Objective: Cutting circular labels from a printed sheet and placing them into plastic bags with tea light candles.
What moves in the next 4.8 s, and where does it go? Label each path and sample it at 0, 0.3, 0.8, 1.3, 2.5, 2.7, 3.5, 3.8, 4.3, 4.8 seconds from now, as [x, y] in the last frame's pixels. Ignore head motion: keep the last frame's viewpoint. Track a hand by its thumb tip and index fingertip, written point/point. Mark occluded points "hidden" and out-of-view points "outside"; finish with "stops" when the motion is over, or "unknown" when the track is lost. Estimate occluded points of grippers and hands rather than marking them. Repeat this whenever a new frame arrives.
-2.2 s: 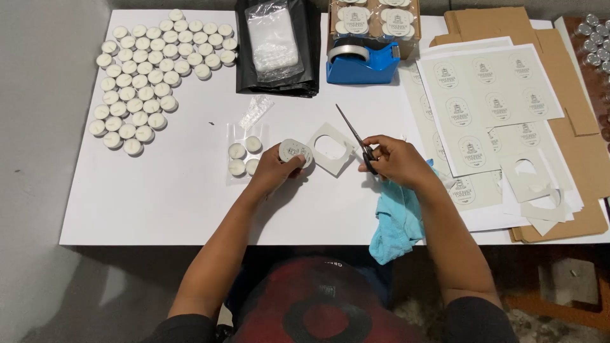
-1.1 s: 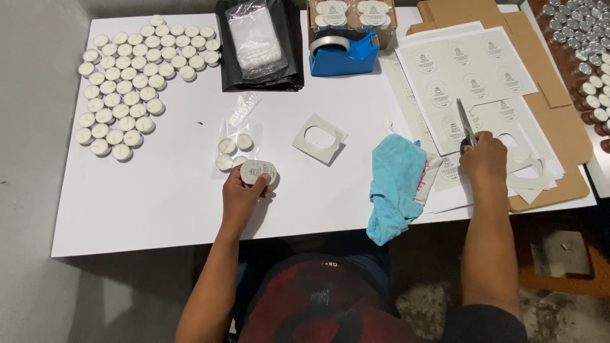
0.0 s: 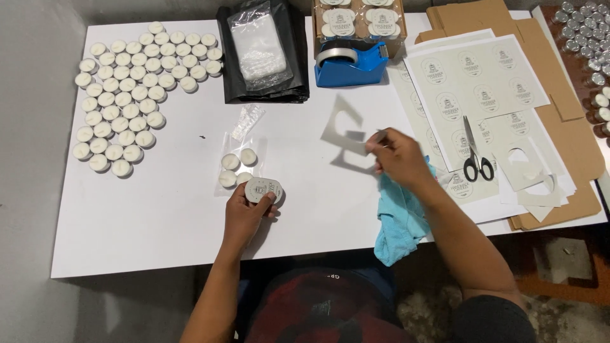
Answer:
round printed label: [263, 191] [267, 188] [269, 189] [276, 188] [395, 120] [396, 123] [391, 124] [386, 128] [381, 131] [373, 133]
paper scrap with oval hole: [349, 127] [469, 130] [475, 136] stops
clear bag with four tea lights: [238, 167] [238, 167] [238, 167] [238, 167] [239, 168] [240, 168] [270, 173] [302, 165] [321, 162] [318, 167]
left hand: [273, 196]/[262, 186] [272, 190]/[269, 184] [274, 191]/[272, 185] [282, 193]/[271, 181] [220, 150]/[218, 148] [226, 150]/[223, 147] [252, 157]/[252, 158] [284, 152]/[283, 155] [300, 145]/[307, 134] [309, 151]/[320, 149]
right hand: [369, 147]/[370, 145] [482, 131]/[484, 132] [472, 145]/[494, 129] [321, 181]/[317, 178] [402, 130]/[403, 105] [402, 131]/[405, 107] [396, 135]/[399, 110] [393, 137]/[393, 113] [387, 138]/[387, 117] [383, 137]/[380, 117]

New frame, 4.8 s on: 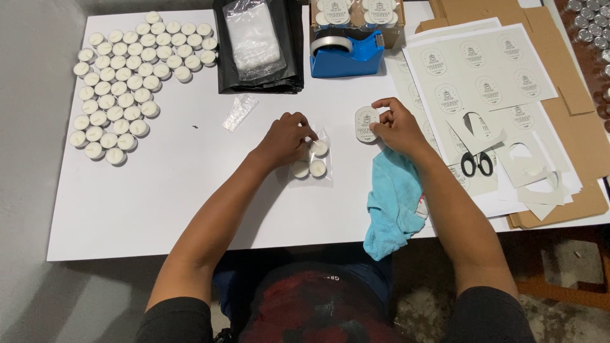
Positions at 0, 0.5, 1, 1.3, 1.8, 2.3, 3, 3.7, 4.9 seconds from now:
round printed label: [367, 124] [328, 102] [307, 120] [309, 135] [306, 144] [307, 148] [304, 154] [306, 162] [305, 168]
left hand: [301, 142]/[313, 140] [297, 131]/[302, 125] [298, 127]/[296, 125] [299, 129]/[298, 127] [298, 129]/[298, 127] [295, 190]/[289, 141] [302, 175]/[289, 150] [290, 165]/[291, 153] [286, 172]/[294, 149]
right hand: [376, 129]/[374, 108] [335, 99]/[336, 86] [315, 112]/[310, 103] [316, 122]/[310, 119] [310, 129]/[307, 123] [308, 138]/[308, 132] [309, 138]/[305, 129] [311, 140]/[305, 130] [330, 164]/[322, 152]

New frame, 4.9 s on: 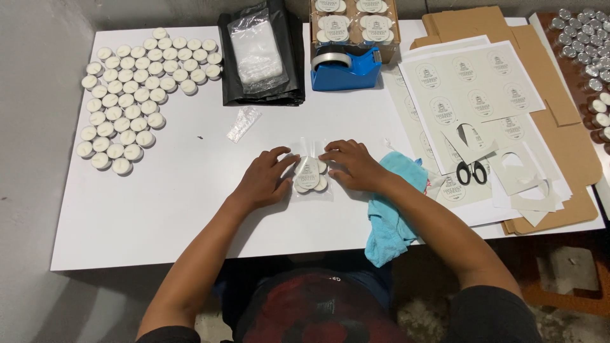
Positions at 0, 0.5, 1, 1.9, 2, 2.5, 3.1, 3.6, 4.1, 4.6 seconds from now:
round printed label: [307, 173] [307, 173] [307, 173] [308, 178] [308, 178] [315, 171] [315, 157] [319, 140] hidden hidden
clear bag with four tea lights: [311, 173] [312, 176] [312, 177] [311, 178] [311, 178] [315, 170] [316, 158] [318, 138] [317, 162] [317, 166]
left hand: [288, 179]/[296, 158] [293, 182]/[298, 162] [299, 187]/[298, 163] [289, 162]/[289, 165] [291, 163]/[290, 167] [294, 153]/[297, 157] [298, 133]/[303, 138] [301, 131]/[300, 132] [302, 176]/[301, 175] [302, 188]/[304, 186]
right hand: [331, 172]/[323, 160] [328, 173]/[326, 163] [327, 192]/[326, 167] [328, 160]/[327, 163] [328, 161]/[327, 163] [330, 149]/[330, 151] [334, 135]/[335, 137] [342, 130]/[343, 129] [341, 172]/[341, 172] [340, 185]/[339, 184]

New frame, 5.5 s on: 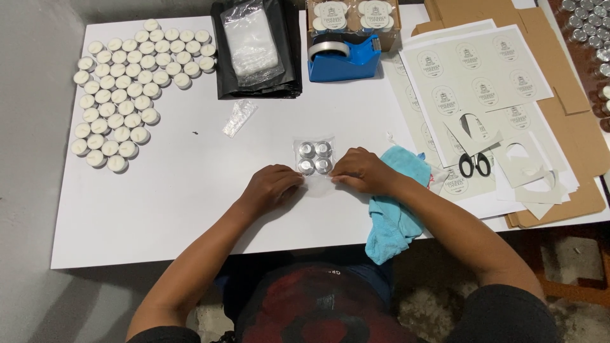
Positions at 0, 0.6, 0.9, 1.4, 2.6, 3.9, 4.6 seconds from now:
left hand: [299, 183]/[303, 182] [298, 172]/[299, 166] [302, 163]/[301, 152] [307, 166]/[304, 156] [305, 162]/[306, 157] stops
right hand: [331, 180]/[330, 179] [335, 168]/[333, 166] [333, 169]/[333, 166] [334, 167]/[333, 165] [386, 64]/[384, 66] [364, 79]/[377, 75] [366, 61]/[369, 63]

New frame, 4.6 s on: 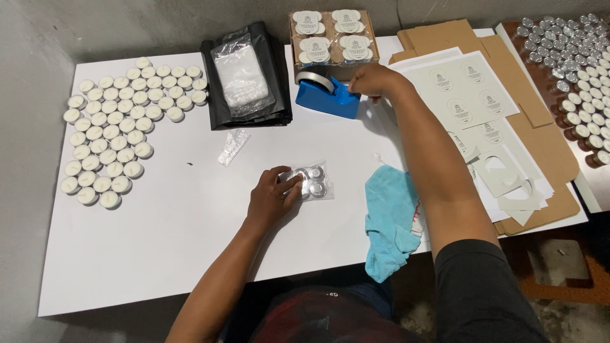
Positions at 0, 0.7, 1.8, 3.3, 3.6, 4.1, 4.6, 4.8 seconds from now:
right hand: [351, 88]/[354, 90] [364, 88]/[364, 90] [364, 95]/[364, 95] [356, 126]/[355, 118] [342, 141]/[342, 128] [319, 167]/[319, 159] [317, 175]/[316, 173] [313, 176]/[313, 176]

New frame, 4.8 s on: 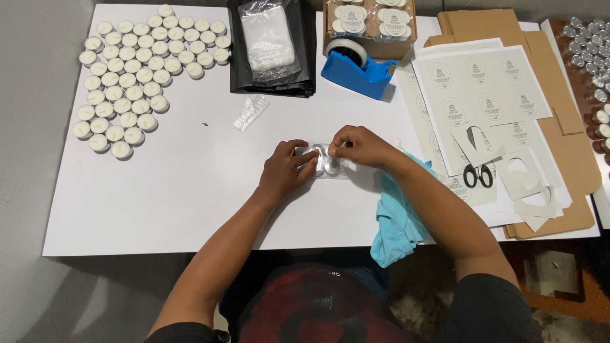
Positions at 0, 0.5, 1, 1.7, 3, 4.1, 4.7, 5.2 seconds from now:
round printed label: hidden hidden hidden hidden hidden hidden [354, 99] [376, 17]
clear bag with four tea lights: [324, 161] [324, 161] [324, 162] [324, 161] [325, 161] [333, 146] [354, 101] [375, 20]
left hand: [316, 161]/[316, 155] [316, 160]/[316, 155] [316, 160]/[315, 156] [316, 160]/[316, 156] [317, 180]/[319, 154] [318, 149]/[314, 143] [340, 96]/[336, 96] [364, 16]/[361, 21]
right hand: [331, 152]/[331, 152] [328, 155]/[328, 154] [328, 157]/[325, 155] [327, 153]/[327, 138] [334, 177]/[325, 158] [345, 149]/[347, 147] [367, 98]/[366, 101] [389, 16]/[392, 22]

